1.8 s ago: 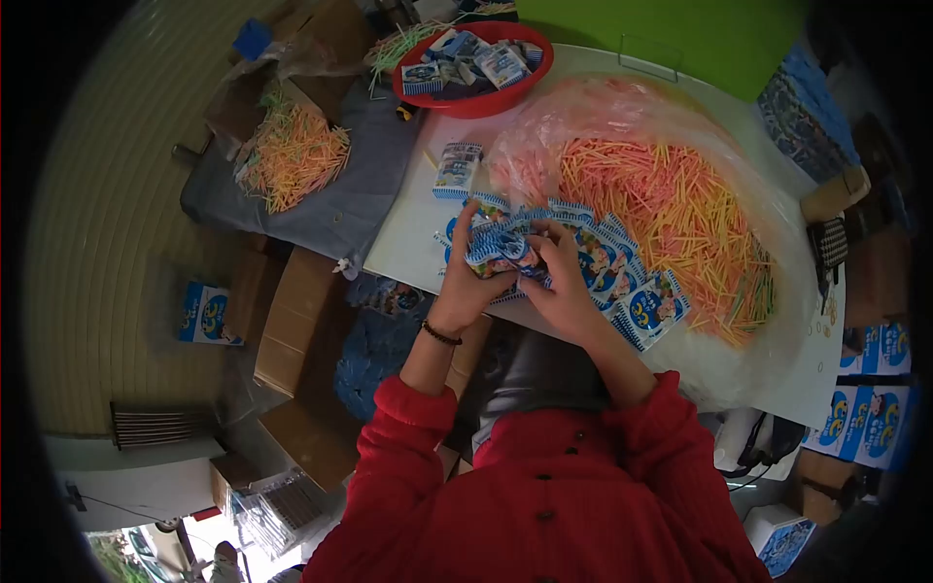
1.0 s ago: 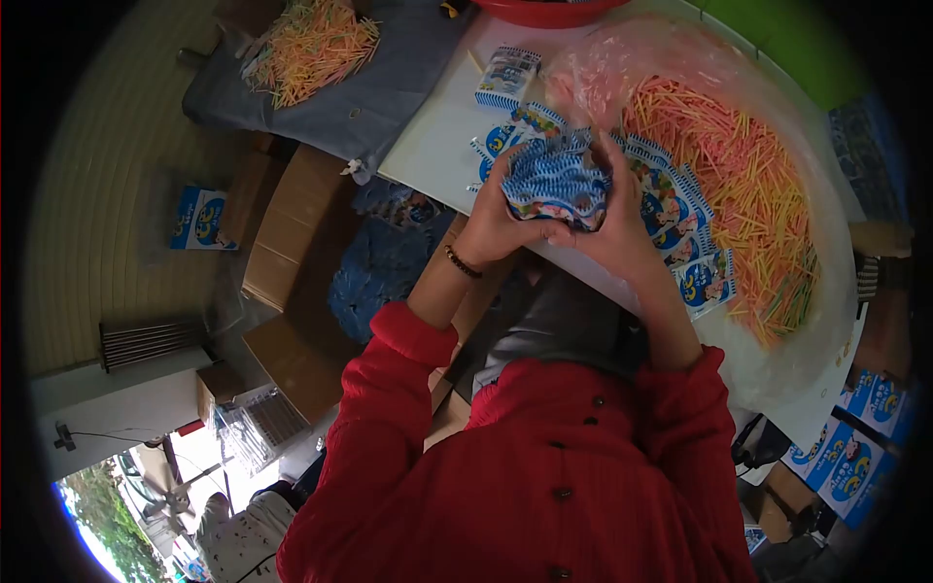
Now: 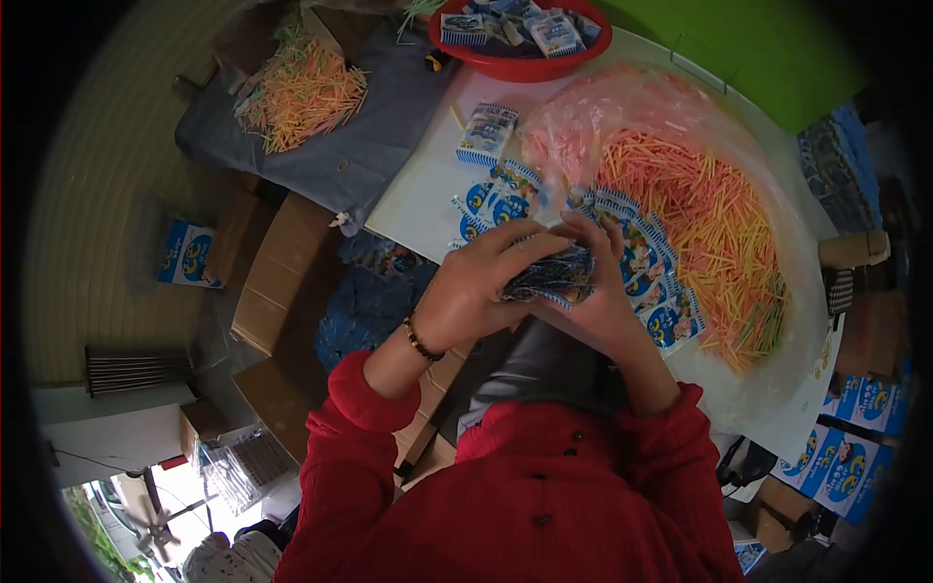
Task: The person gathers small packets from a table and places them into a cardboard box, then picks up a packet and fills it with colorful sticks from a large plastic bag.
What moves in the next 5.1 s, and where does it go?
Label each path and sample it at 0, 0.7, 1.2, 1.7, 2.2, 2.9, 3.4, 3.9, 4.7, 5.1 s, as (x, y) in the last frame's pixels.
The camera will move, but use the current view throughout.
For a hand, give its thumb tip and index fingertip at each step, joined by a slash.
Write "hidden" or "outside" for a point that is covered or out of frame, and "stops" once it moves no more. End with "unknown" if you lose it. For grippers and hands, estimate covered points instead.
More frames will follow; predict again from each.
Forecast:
stack of blue candy packets: (548, 271) (319, 255) (391, 263) hidden hidden hidden hidden hidden hidden hidden
small stack of blue candy packets: (497, 201) (497, 201) (497, 201) (497, 201) (478, 207) (447, 213) (405, 270) hidden hidden hidden
left hand: (536, 308)/(563, 245) (318, 253)/(306, 238) (421, 265)/(392, 242) (473, 201)/(435, 183) (486, 227)/(471, 191) (460, 235)/(443, 200) (418, 281)/(403, 274) (434, 252)/(421, 222) (643, 271)/(610, 228) (618, 266)/(590, 205)
right hand: (537, 298)/(563, 221) (531, 289)/(548, 218) (540, 275)/(549, 216) (524, 281)/(525, 261) (524, 273)/(537, 230) (473, 240)/(471, 204) (540, 294)/(544, 241) (604, 373)/(598, 359) (661, 307)/(685, 302) (629, 284)/(670, 268)

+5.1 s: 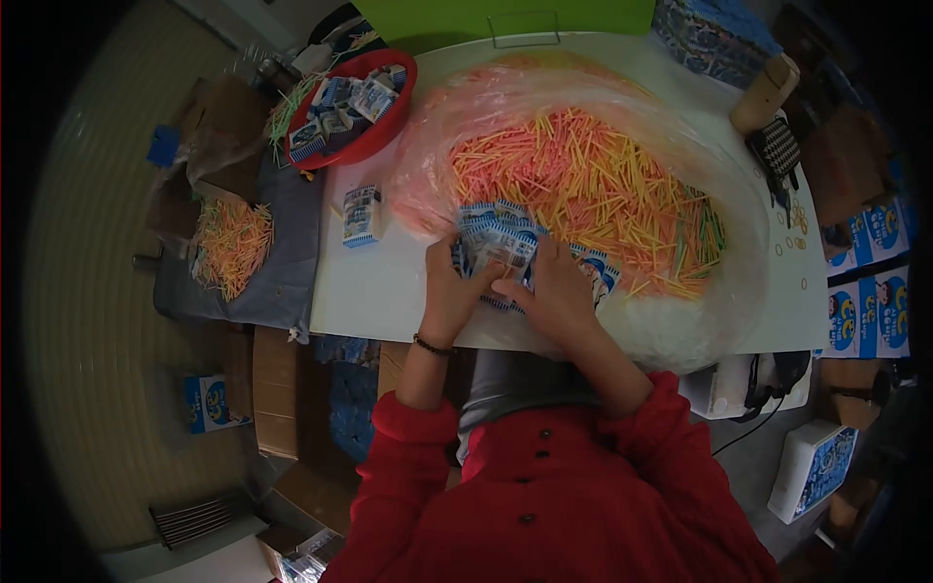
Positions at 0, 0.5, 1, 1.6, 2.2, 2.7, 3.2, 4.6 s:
stack of blue candy packets: (499, 251) (483, 265) (458, 302) (458, 293) (464, 313) (310, 362) (387, 346) hidden
left hand: (497, 269)/(449, 232) (476, 293)/(456, 239) (471, 338)/(432, 265) (465, 335)/(426, 270) (442, 332)/(431, 304) (301, 364)/(293, 355) (393, 351)/(379, 335) (389, 324)/(390, 328)
right hand: (501, 284)/(540, 246) (492, 287)/(504, 221) (463, 335)/(462, 263) (464, 322)/(465, 256) (515, 318)/(497, 283) (402, 356)/(381, 296) (405, 372)/(388, 334) (519, 422)/(504, 414)

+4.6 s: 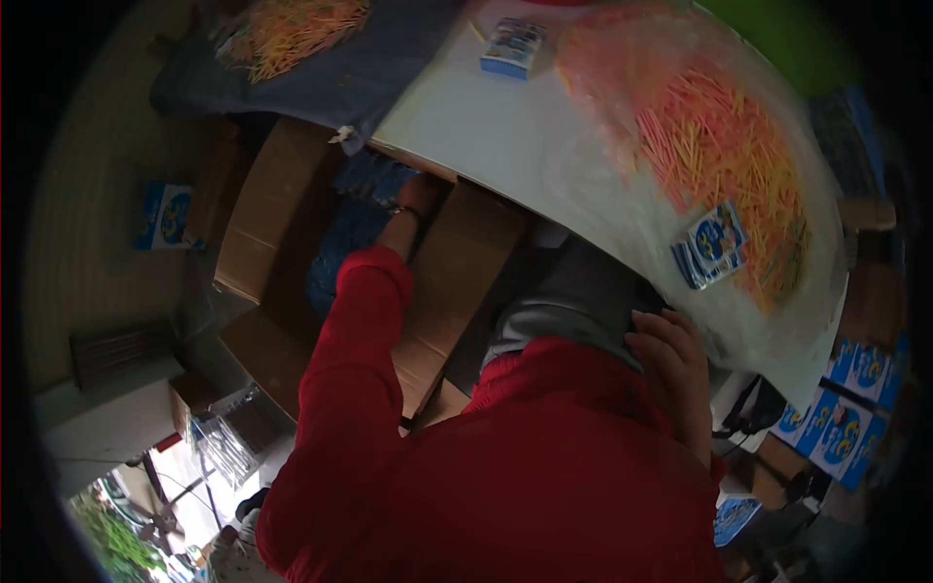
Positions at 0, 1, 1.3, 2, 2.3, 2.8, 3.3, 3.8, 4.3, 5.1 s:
left hand: (438, 180)/(433, 186) (453, 329)/(399, 280) (434, 316)/(390, 272) (426, 316)/(399, 285) (457, 352)/(458, 326) (461, 381)/(459, 364) (451, 368)/(458, 353) (439, 356)/(445, 334) (470, 354)/(470, 342) (510, 224)/(509, 223)
right hand: (639, 351)/(636, 337) (634, 310)/(658, 266) (630, 332)/(645, 299) (474, 289)/(474, 285) (442, 284)/(443, 280) (411, 273)/(412, 270) (443, 269)/(445, 266) (491, 251)/(494, 246) (581, 245)/(597, 216) (584, 280)/(589, 234)

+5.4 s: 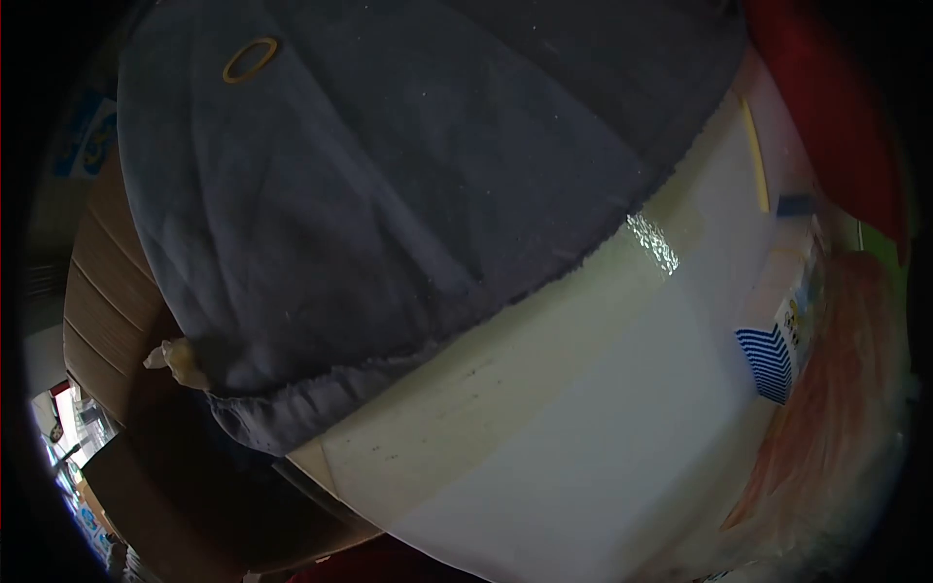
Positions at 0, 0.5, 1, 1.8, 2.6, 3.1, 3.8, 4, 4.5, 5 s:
blue candy packet with clear back: hidden hidden hidden (793, 559) (803, 535) (789, 571) outside outside outside (797, 543)
left hand: (512, 324)/(512, 321) (532, 340)/(532, 335) (503, 531)/(501, 526) (783, 556)/(822, 533) (808, 534)/(841, 488) (789, 579)/(793, 562) outside outside outside (791, 552)/(794, 543)
right hand: (604, 579)/(643, 550) (600, 575)/(636, 545) outside outside/(790, 577) (777, 565)/(790, 544) outside/(775, 573) (774, 570)/(777, 562) (804, 522)/(804, 514) (786, 515)/(788, 504) (786, 533)/(790, 524)

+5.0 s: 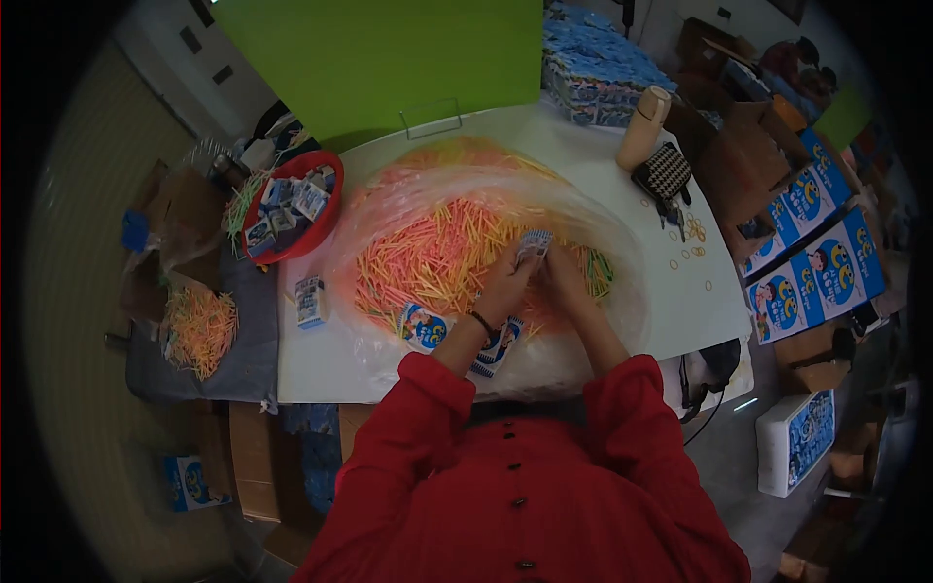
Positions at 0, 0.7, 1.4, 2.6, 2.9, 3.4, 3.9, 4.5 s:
blue candy packet with clear back: (531, 251) (479, 291) (474, 279) (448, 305) (421, 317) (414, 339) (409, 357) (396, 339)
small bunch of candy sticks: hidden (536, 245) (538, 261) (452, 290) (430, 303) (413, 332) hidden hidden
left hand: (535, 258)/(538, 251) (475, 287)/(487, 276) (477, 283)/(484, 273) (463, 306)/(461, 276) (438, 326)/(415, 278) (415, 351)/(411, 330) (427, 371)/(430, 352) (389, 351)/(387, 336)
right hand: (534, 257)/(535, 250) (535, 237)/(528, 234) (543, 247)/(530, 248) (474, 291)/(470, 283) (445, 310)/(444, 301) (417, 338)/(410, 315) (411, 358)/(401, 343) (428, 330)/(432, 314)

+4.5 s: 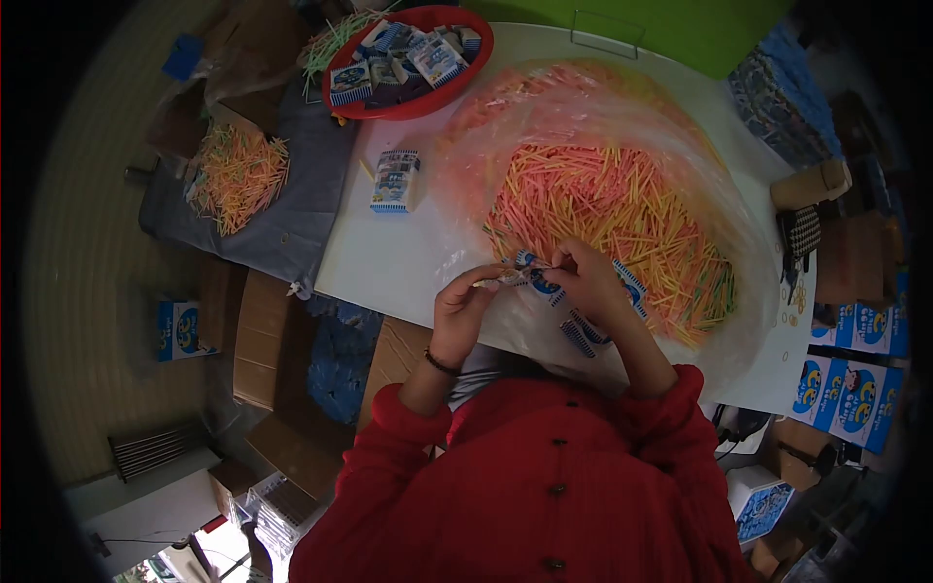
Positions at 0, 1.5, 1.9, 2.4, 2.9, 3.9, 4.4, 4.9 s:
blue candy packet: (539, 277) (542, 315) (440, 385) (339, 361) hidden hidden hidden hidden
blue candy packet with clear back: (507, 277) (518, 322) (436, 386) (338, 361) hidden hidden hidden hidden
empty blue candy packet: (609, 306) (609, 306) (609, 306) (609, 306) (609, 306) (609, 306) (609, 306) (588, 298)
left hand: (494, 289)/(500, 270) (502, 340)/(494, 306) (416, 401)/(410, 390) (337, 361)/(332, 360) (313, 313)/(311, 312) (321, 312)/(315, 307) (559, 326)/(558, 305) (567, 298)/(566, 284)
right hand: (547, 280)/(559, 263) (534, 327)/(526, 310) (461, 385)/(443, 372) (475, 365)/(455, 343) (475, 367)/(455, 349) (470, 363)/(457, 348) (559, 366)/(564, 357) (640, 328)/(640, 318)

